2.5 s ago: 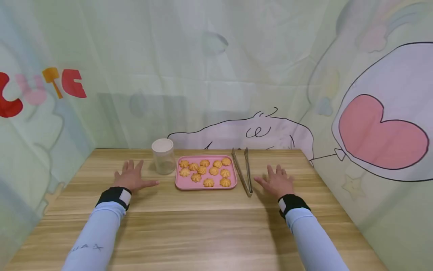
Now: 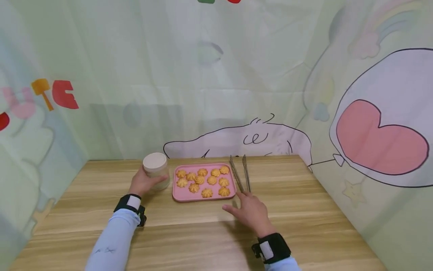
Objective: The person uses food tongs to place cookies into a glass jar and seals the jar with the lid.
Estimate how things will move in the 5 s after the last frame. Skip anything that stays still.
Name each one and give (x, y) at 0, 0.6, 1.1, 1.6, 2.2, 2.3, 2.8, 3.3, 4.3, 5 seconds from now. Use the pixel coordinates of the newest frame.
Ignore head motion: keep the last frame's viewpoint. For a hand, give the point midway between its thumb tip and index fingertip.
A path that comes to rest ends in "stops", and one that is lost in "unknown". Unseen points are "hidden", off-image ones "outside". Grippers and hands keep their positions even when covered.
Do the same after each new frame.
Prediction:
clear glass jar: (158, 175) (154, 181) (167, 180) (181, 184) (193, 193) (195, 195) (201, 200) (205, 205) stops
white round jar lid: (155, 161) (152, 165) (170, 166) (190, 174) (203, 188) (206, 190) (213, 197) (217, 201) (218, 206) (215, 204)
left hand: (163, 169) (158, 172) (174, 174) (192, 180) (201, 191) (203, 193) (210, 200) (215, 204) stops
right hand: (235, 200) (236, 199) (237, 200) (237, 198) (233, 195) (232, 194) (228, 193) (222, 192) (222, 194) (218, 194)

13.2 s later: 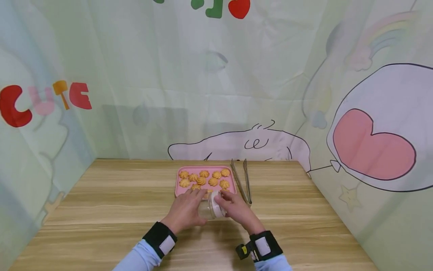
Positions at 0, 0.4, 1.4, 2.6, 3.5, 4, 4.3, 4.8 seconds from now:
clear glass jar: (204, 208) (205, 208) (203, 204) (202, 201) (190, 189) (175, 181) (168, 180) (162, 182)
white round jar lid: (219, 204) (218, 204) (232, 200) (273, 200) (279, 206) (283, 209) stops
left hand: (212, 206) (212, 206) (210, 202) (207, 200) (198, 188) (182, 179) (174, 177) (165, 177)
right hand: (222, 193) (222, 193) (236, 190) (277, 201) (269, 197) (265, 196) stops

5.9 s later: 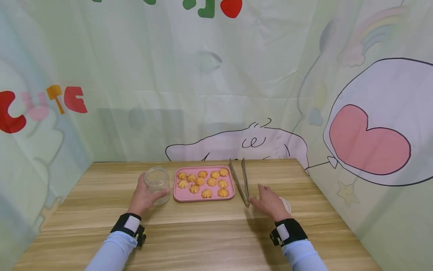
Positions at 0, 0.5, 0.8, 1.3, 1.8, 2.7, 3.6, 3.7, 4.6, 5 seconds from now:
metal food tongs: (240, 181) (240, 181) (240, 181) (240, 181) (240, 179) (248, 170) (233, 176) (232, 177) (221, 188) (219, 191)
right hand: (259, 191) (254, 185) (250, 185) (248, 188) (248, 191) (259, 182) (248, 185) (247, 186) (237, 195) (234, 196)

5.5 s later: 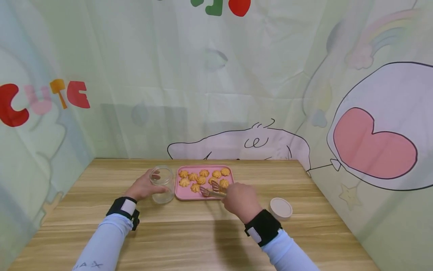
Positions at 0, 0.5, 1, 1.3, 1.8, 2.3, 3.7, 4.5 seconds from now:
metal food tongs: (219, 193) (220, 192) (220, 190) (217, 184) (206, 174) (186, 168) (199, 171) (208, 185)
golden swirl cookie: (209, 193) (209, 192) (209, 188) (206, 182) (193, 170) (172, 164) (165, 195) (165, 195)
right hand: (232, 202) (233, 201) (235, 198) (233, 194) (223, 186) (205, 181) (215, 184) (222, 195)

